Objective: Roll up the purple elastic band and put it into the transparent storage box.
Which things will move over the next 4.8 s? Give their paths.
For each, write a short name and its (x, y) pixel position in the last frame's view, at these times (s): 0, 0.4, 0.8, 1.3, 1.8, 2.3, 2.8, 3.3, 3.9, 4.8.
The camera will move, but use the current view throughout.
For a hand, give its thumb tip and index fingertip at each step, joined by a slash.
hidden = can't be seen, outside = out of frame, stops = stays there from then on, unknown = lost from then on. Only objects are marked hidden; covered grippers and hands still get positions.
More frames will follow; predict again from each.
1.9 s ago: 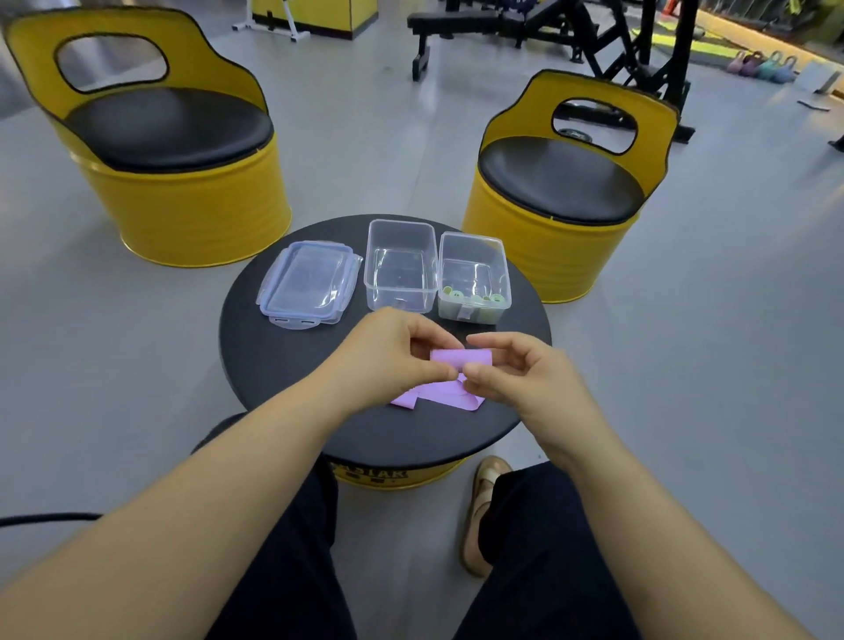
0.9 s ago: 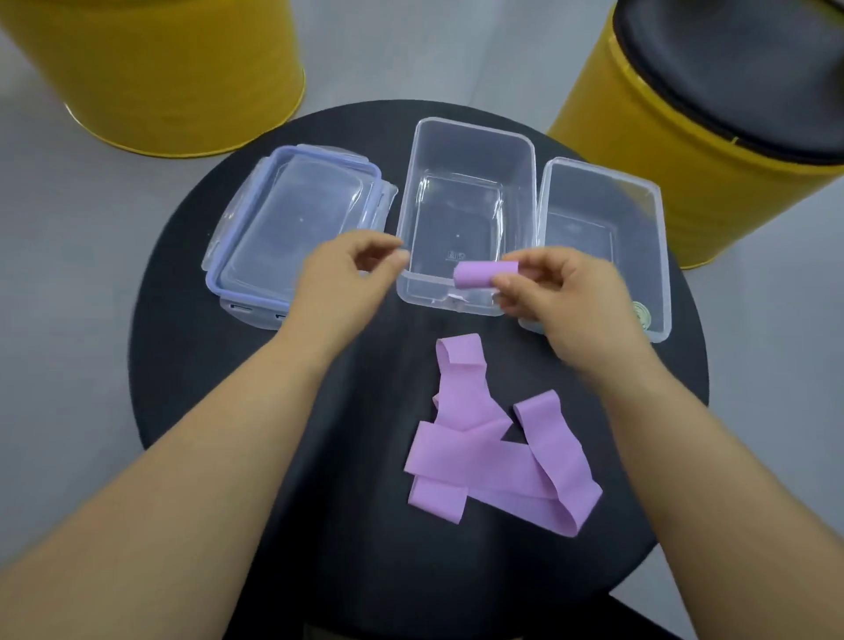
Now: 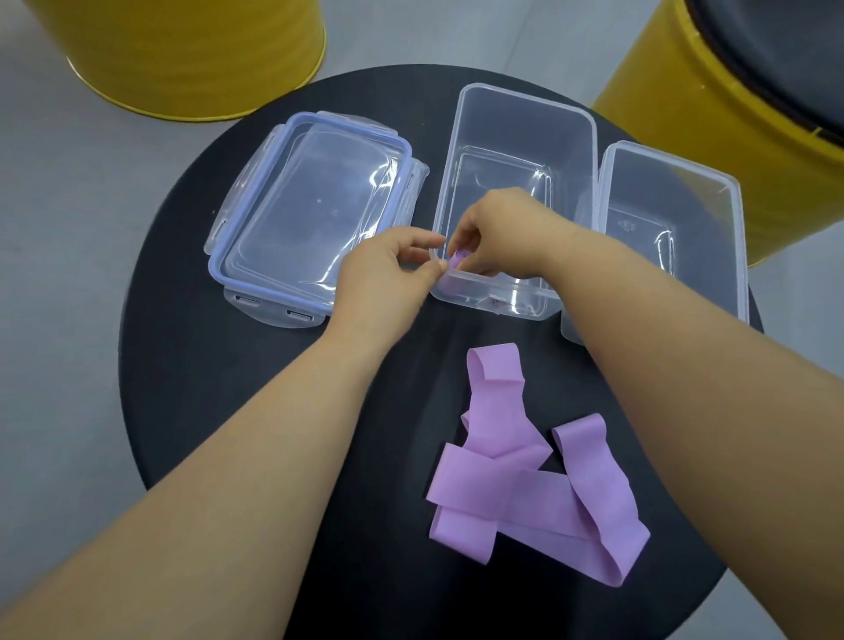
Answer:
purple elastic band: (459, 260) (448, 274) (446, 274) (443, 273) (445, 273) (445, 280) (444, 278) (446, 280) (446, 280) hidden
purple elastic band: (557, 508) (557, 508) (557, 508) (557, 508) (557, 508) (557, 508) (557, 508) (557, 508) (551, 497) outside
left hand: (444, 257)/(447, 236) (445, 256)/(448, 233) (444, 255)/(448, 236) (449, 256)/(451, 238) (444, 257)/(445, 235) (447, 256)/(428, 234) (429, 254)/(435, 243) (411, 258)/(424, 264) (490, 381)/(479, 366) unknown
right hand: (455, 266)/(449, 256) (452, 265)/(446, 266) (451, 265)/(447, 265) (446, 263)/(438, 264) (445, 266)/(447, 265) (447, 267)/(447, 266) (448, 262)/(447, 260) (480, 230)/(471, 231) (489, 380)/(492, 378) unknown

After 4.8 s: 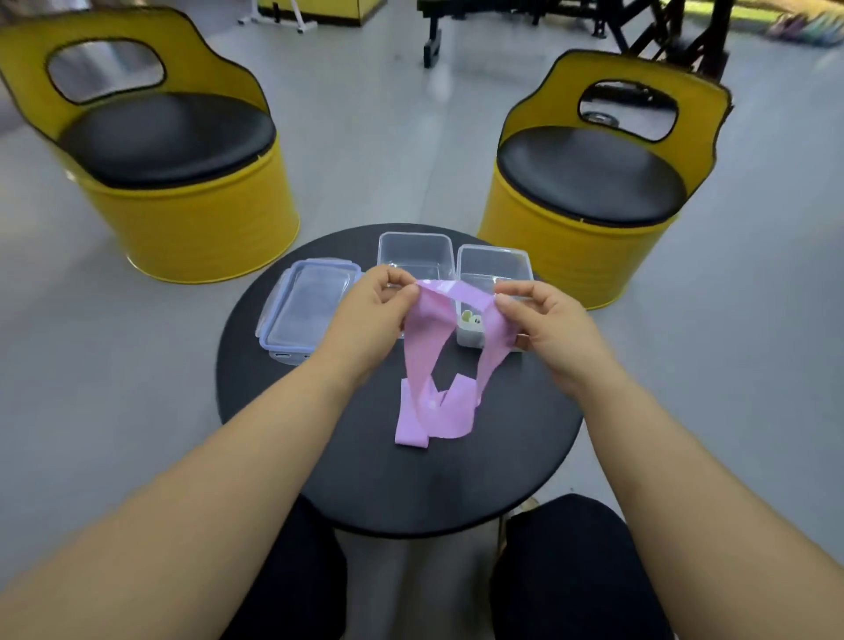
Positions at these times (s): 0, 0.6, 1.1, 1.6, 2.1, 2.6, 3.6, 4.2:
purple elastic band: (442, 346) (539, 412) (538, 435) (579, 518) (595, 491) (612, 458) (661, 504) (590, 552)
left hand: (414, 286)/(421, 291) (523, 337)/(541, 316) (587, 300)/(610, 308) (609, 300)/(648, 317) (605, 309)/(605, 280) (645, 275)/(653, 275) (654, 278)/(734, 285) (639, 323)/(657, 304)
right hand: (494, 298)/(490, 290) (534, 316)/(524, 286) (615, 301)/(610, 290) (603, 290)/(591, 300) (630, 310)/(615, 321) (662, 281)/(645, 268) (730, 287)/(730, 267) (668, 312)/(665, 304)

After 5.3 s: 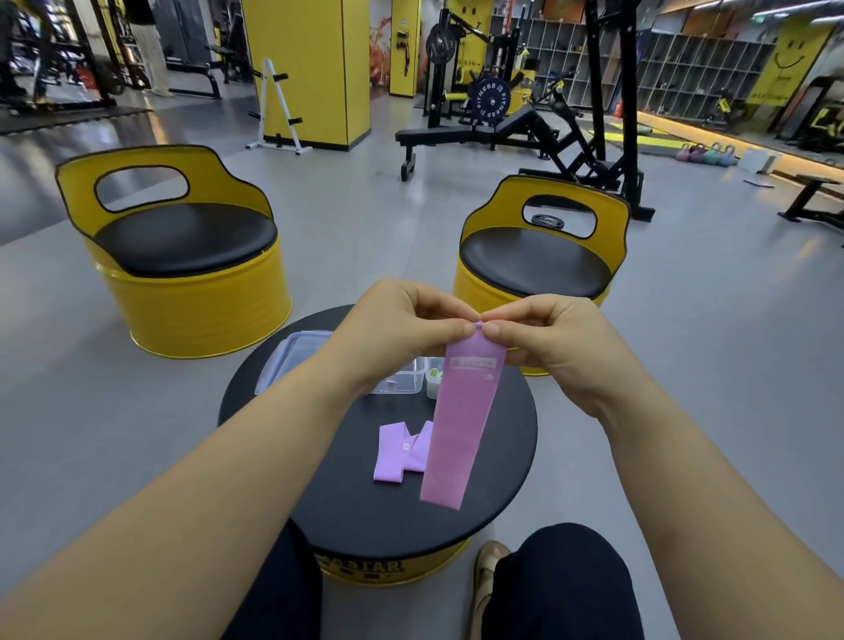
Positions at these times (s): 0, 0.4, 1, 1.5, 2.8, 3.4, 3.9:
left hand: (470, 329)/(483, 323) (468, 340)/(483, 331) (474, 337)/(475, 335) (469, 333)/(472, 327) (469, 342)/(472, 331) (469, 342)/(470, 332) (472, 340)/(473, 338)
right hand: (480, 326)/(476, 319) (477, 334)/(475, 325) (477, 340)/(477, 329) (473, 332)/(468, 325) (475, 336)/(467, 331) (476, 340)/(471, 330) (479, 345)/(475, 332)

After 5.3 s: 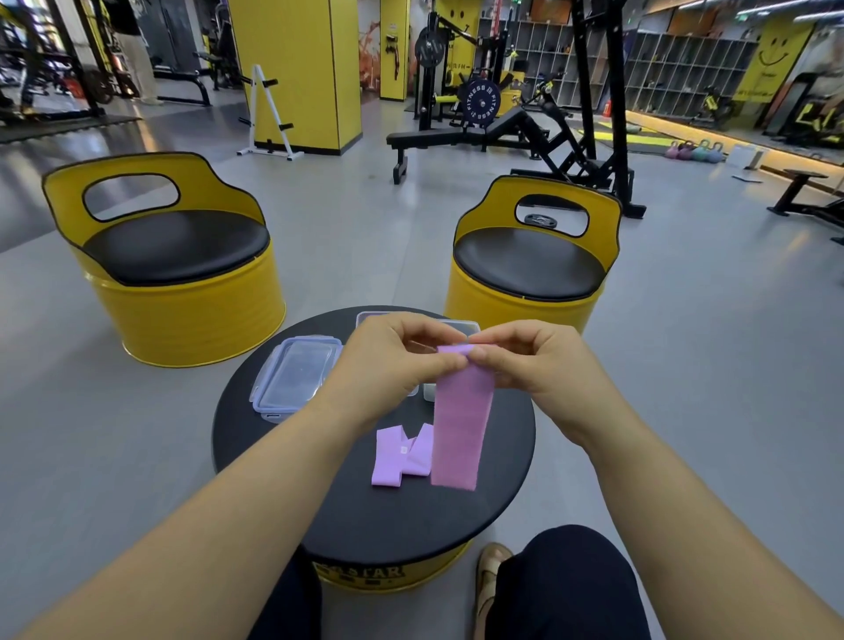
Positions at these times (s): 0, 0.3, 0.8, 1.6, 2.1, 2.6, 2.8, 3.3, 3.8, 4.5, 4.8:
purple elastic band: (462, 414) (454, 417) (467, 412) (460, 415) (446, 406) (439, 450) (446, 433) (456, 439) (449, 434) (463, 411) (461, 420)
left hand: (467, 357)/(465, 338) (466, 356)/(465, 346) (469, 356)/(465, 346) (464, 358)/(463, 351) (455, 354)/(468, 358) (473, 412)/(478, 413) (459, 408)/(475, 417) (463, 429)/(478, 422) (475, 400)/(479, 405) (457, 373)/(463, 367) (463, 367)/(465, 360)
right hand: (467, 350)/(464, 346) (467, 359)/(468, 341) (467, 357)/(467, 343) (470, 369)/(469, 349) (465, 375)/(459, 353) (469, 453)/(432, 387) (480, 445)/(446, 382) (487, 459)/(448, 395) (476, 450)/(439, 374) (473, 370)/(474, 361) (476, 375)/(475, 356)

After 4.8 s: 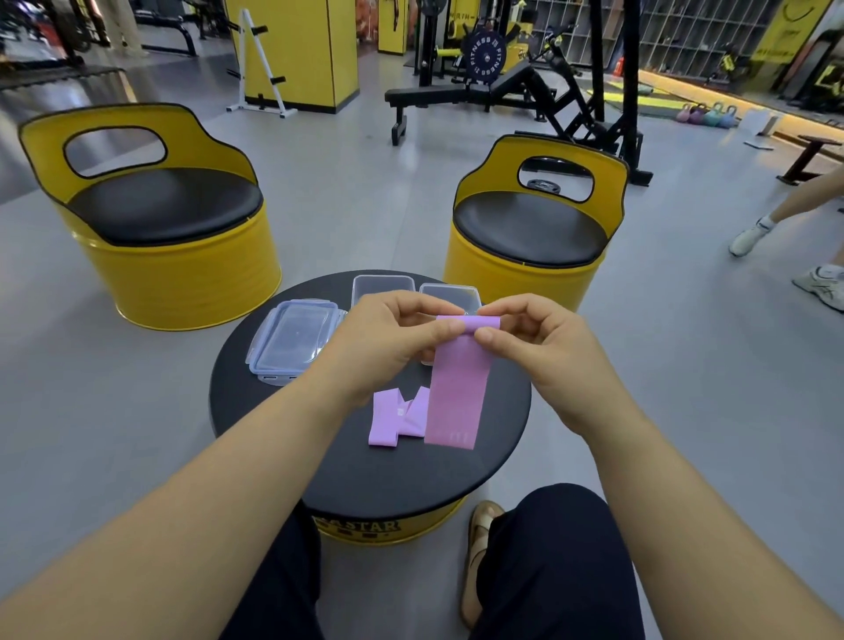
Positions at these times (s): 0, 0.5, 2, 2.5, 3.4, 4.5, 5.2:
purple elastic band: (459, 376) (465, 372) (462, 363) (440, 408) (463, 414) (451, 353) (465, 358)
left hand: (462, 323)/(464, 315) (464, 326)/(463, 312) (465, 339)/(463, 322) (470, 368)/(481, 380) (481, 409)/(482, 396) (459, 326)/(474, 329) (456, 336)/(460, 312)
right hand: (475, 331)/(475, 312) (480, 326)/(473, 311) (478, 339)/(479, 323) (467, 410)/(420, 341) (521, 435)/(461, 360) (480, 327)/(464, 322) (475, 339)/(476, 310)

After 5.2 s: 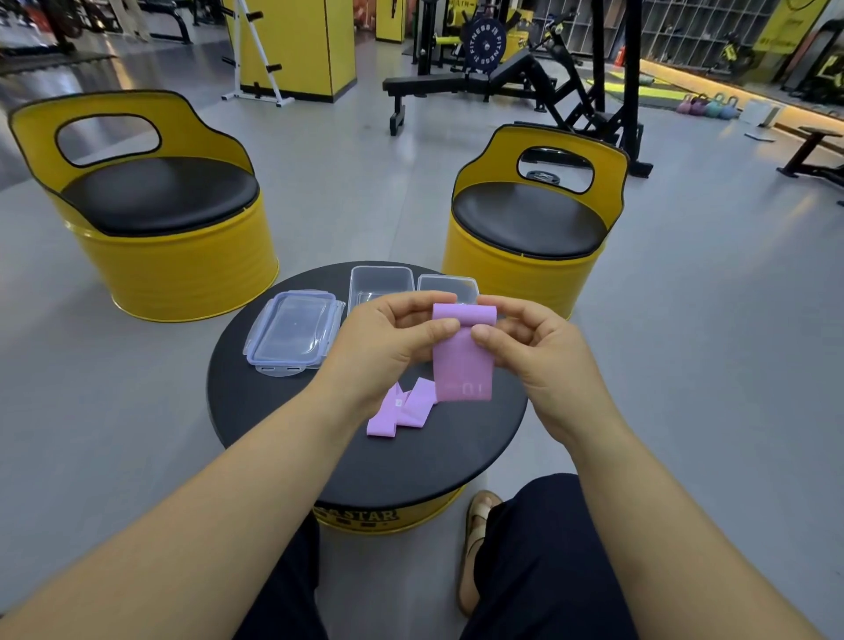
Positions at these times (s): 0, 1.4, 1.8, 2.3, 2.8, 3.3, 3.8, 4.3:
purple elastic band: (463, 347) (470, 353) (464, 354) (467, 352) (443, 379) (457, 379) (452, 389) (450, 392)
left hand: (454, 325)/(458, 301) (459, 347)/(463, 316) (458, 337)/(466, 329) (460, 343)/(460, 325) (463, 368)/(470, 368) (453, 388)/(467, 389) (459, 404)/(473, 392) (461, 376)/(470, 393)
right hand: (473, 328)/(475, 299) (478, 325)/(470, 318) (472, 336)/(470, 318) (475, 331)/(472, 324) (451, 407)/(421, 320) (471, 418)/(445, 341) (462, 420)/(441, 350) (455, 430)/(440, 350)

